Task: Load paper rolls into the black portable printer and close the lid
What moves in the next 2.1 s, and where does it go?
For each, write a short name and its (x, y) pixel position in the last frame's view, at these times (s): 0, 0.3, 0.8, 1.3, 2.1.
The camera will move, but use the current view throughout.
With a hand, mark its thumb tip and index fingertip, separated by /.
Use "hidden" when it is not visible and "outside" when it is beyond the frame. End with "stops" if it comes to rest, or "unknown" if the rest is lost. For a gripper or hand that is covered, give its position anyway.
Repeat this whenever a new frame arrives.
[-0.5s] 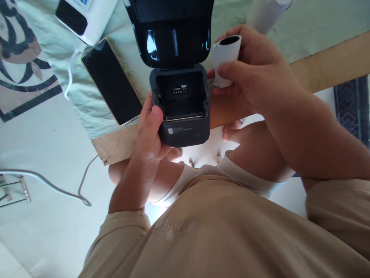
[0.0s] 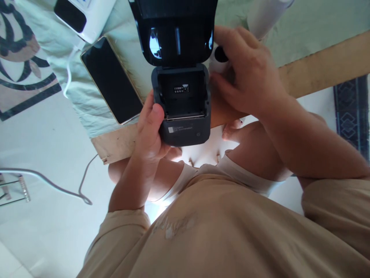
black portable printer: (181, 86) (181, 86) (182, 86) (181, 101) (178, 84)
thin white paper roll: (219, 59) (218, 64) (236, 37) (201, 79) (181, 104)
left hand: (157, 95)/(170, 89) (155, 95)/(170, 89) (157, 94)/(171, 91) (165, 94)/(173, 91) (143, 93)/(166, 93)
right hand: (218, 80)/(198, 39) (215, 84)/(197, 52) (234, 65)/outside (201, 78)/(177, 52) (188, 104)/(180, 109)

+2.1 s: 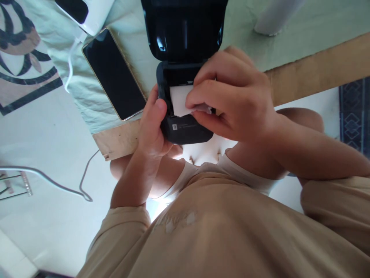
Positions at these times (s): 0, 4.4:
left hand: (149, 87)/(170, 88) (160, 87)/(175, 88)

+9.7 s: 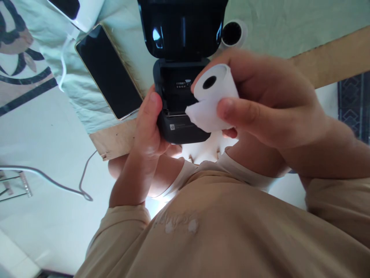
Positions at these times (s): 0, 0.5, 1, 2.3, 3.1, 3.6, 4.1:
black portable printer: (181, 81) (181, 81) (181, 81) (183, 81) hidden hidden (185, 106)
thick white paper roll: (214, 97) (216, 100) (216, 106) (235, 75) (177, 113) (155, 123) (195, 81)
right hand: (205, 105)/(199, 98) (216, 84)/(182, 82) (212, 86)/(178, 91) (220, 87)/(189, 65) (186, 118)/(153, 98) (170, 127)/(144, 109) (195, 79)/(184, 71)

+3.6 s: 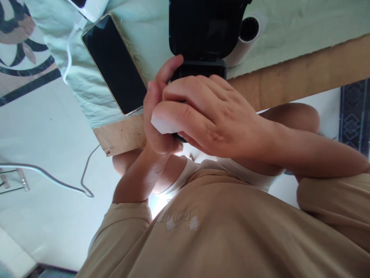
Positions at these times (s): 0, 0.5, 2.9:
black portable printer: hidden (196, 103) (201, 74)
thick white paper roll: (168, 118) (218, 74) (202, 106)
right hand: (183, 122)/(157, 103) (223, 71)/(204, 64) unknown

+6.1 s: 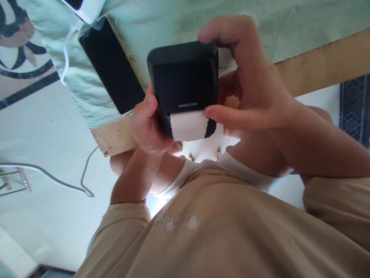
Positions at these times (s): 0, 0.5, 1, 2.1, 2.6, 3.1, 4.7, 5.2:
black portable printer: (185, 86) (194, 71) (194, 70) (199, 75) (198, 75) (198, 75) (197, 77) (194, 101)
thin white paper roll: hidden (241, 38) (241, 38) (241, 38) (241, 38) (241, 38) hidden (216, 79)
thick white paper roll: (189, 125) (195, 102) (198, 100) outside outside hidden hidden hidden
left hand: (153, 84)/(168, 82) (169, 89)/(177, 78) (180, 87)/(182, 81) (182, 80)/(185, 85) (183, 82)/(184, 85) (181, 82)/(185, 85) (180, 80)/(184, 85) (174, 83)/(182, 80)

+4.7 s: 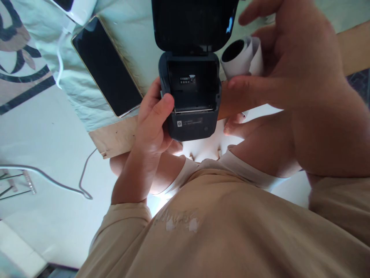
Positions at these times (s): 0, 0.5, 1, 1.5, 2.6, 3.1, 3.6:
black portable printer: (190, 78) (188, 101) (182, 72) (186, 74) stops
thin white paper roll: hidden (209, 79) (187, 86) (188, 100) (192, 106) stops
left hand: (170, 82)/(178, 86) (166, 85)/(176, 81) (171, 86)/(176, 88) (174, 92)/(174, 89) (190, 118)/(175, 84) (192, 116)/(167, 67) (191, 117)/(168, 69)

